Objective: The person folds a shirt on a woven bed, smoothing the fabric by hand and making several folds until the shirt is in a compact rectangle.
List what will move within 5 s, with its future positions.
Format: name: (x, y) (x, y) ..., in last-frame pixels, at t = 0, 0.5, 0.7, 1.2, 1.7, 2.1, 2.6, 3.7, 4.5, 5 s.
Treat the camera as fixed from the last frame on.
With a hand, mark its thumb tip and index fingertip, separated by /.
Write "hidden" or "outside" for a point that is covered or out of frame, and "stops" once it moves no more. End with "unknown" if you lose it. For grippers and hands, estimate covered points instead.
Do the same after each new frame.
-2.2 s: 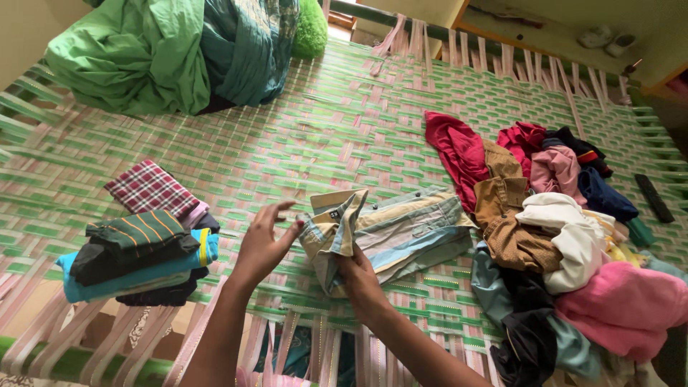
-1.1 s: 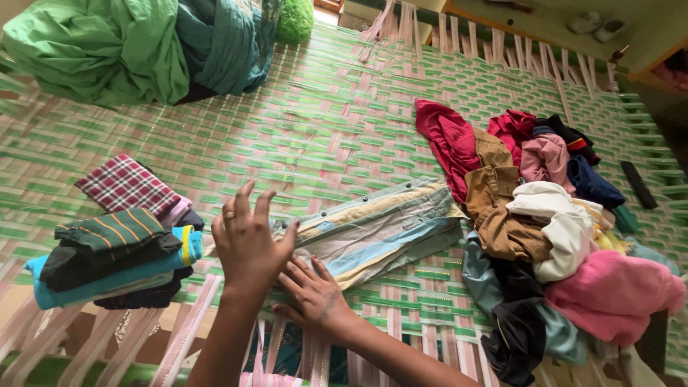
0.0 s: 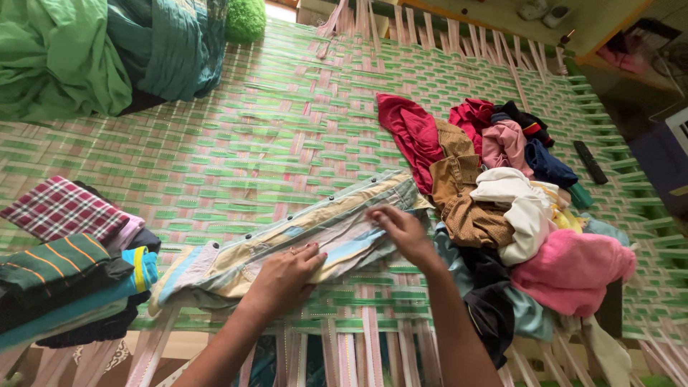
pastel striped button shirt: (299, 239) (302, 239) (300, 239) (300, 243) (306, 242) (315, 253) (340, 232) (342, 219) (350, 225) (348, 226)
left hand: (311, 289)/(323, 254) (308, 288)/(320, 245) (304, 289)/(319, 249) (298, 271)/(315, 231) (314, 244)/(301, 214) (341, 237)/(316, 224) (367, 181)/(349, 180) (307, 247)/(305, 254) (352, 204)/(325, 167) (354, 238)/(347, 203)
right hand: (376, 221)/(368, 217) (346, 284)/(326, 284) (354, 285)/(336, 290) (346, 235)/(323, 230) (389, 243)/(342, 241) (350, 265)/(350, 264) (392, 224)/(370, 214) (353, 276)/(347, 260) (355, 208)/(367, 194) (387, 187)/(407, 170)

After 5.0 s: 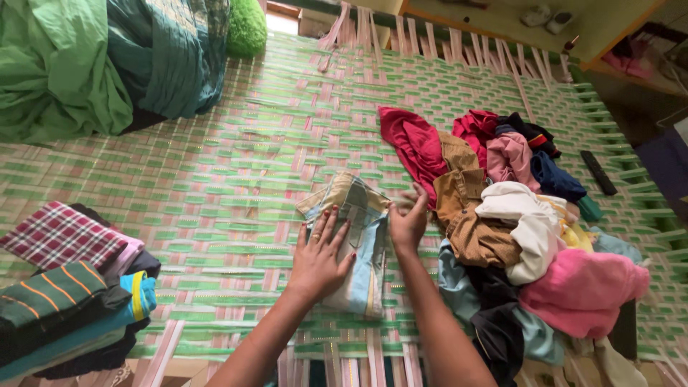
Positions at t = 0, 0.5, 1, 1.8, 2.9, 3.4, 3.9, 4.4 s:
pastel striped button shirt: (346, 242) (342, 246) (340, 248) (338, 248) (335, 273) (333, 272) (334, 270) (342, 248)
left hand: (353, 254)/(345, 217) (345, 261)/(327, 223) (348, 301)/(355, 265) (348, 305)/(349, 272) (333, 274)/(345, 265) (356, 277)/(370, 249) (352, 221)/(360, 203) (310, 206)/(304, 190)
right hand: (386, 201)/(406, 183) (327, 211)/(330, 186) (331, 197)/(327, 176) (323, 228)/(312, 209) (311, 313)/(305, 294) (304, 359)/(287, 319) (314, 338)/(288, 313) (368, 279)/(351, 260)

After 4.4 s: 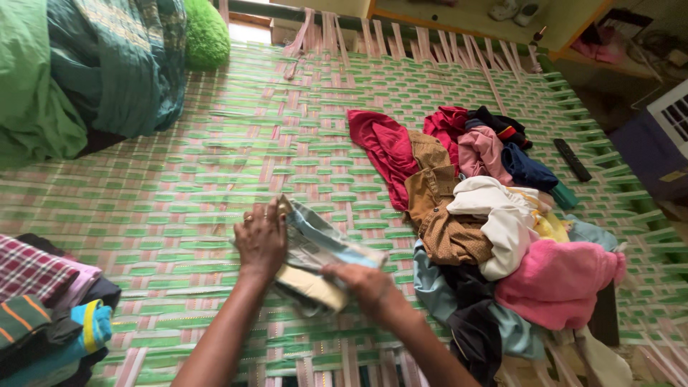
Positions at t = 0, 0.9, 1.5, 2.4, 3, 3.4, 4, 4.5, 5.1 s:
pastel striped button shirt: (317, 258) (306, 267) (306, 264) (302, 269) (298, 271) (300, 274) (304, 274) (301, 265) (287, 259)
left hand: (282, 217)/(276, 202) (317, 262)/(312, 233) (318, 265)/(315, 237) (314, 268)/(310, 236) (341, 275)/(337, 247) (329, 279)/(321, 248) (265, 269)/(254, 237) (293, 270)/(285, 238) (299, 277)/(293, 246)
right hand: (343, 287)/(325, 269) (329, 277)/(333, 247) (325, 250)/(333, 221) (343, 273)/(357, 244) (343, 249)/(357, 219) (342, 252)/(357, 222) (343, 250)/(358, 220) (358, 248)/(378, 256) (311, 260)/(329, 228)

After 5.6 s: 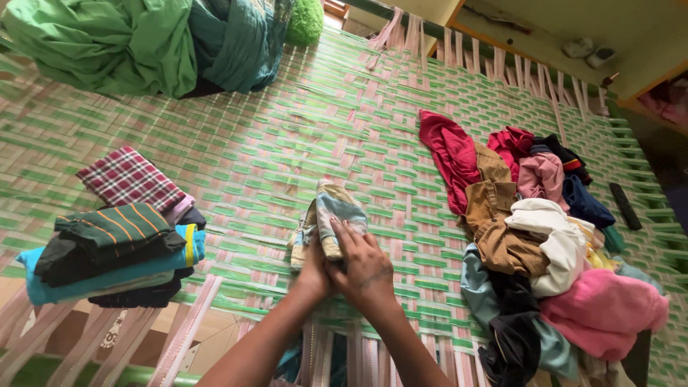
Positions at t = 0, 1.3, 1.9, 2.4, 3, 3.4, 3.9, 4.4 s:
pastel striped button shirt: (331, 226) (352, 242) (352, 243) (350, 243) (343, 245) (346, 246) (353, 250) (360, 253)
left hand: (329, 234)/(349, 220) (322, 225)/(316, 228) (335, 228)/(328, 226) (331, 229)/(334, 201) (324, 224)/(316, 199) (330, 229)/(330, 204) (342, 232)/(330, 214) (353, 248)/(344, 213)
right hand: (326, 265)/(338, 219) (366, 241)/(366, 233) (352, 243)/(360, 212) (356, 240)/(371, 213) (362, 241)/(373, 211) (334, 246)/(348, 216) (379, 233)/(387, 207) (378, 244)/(384, 209)

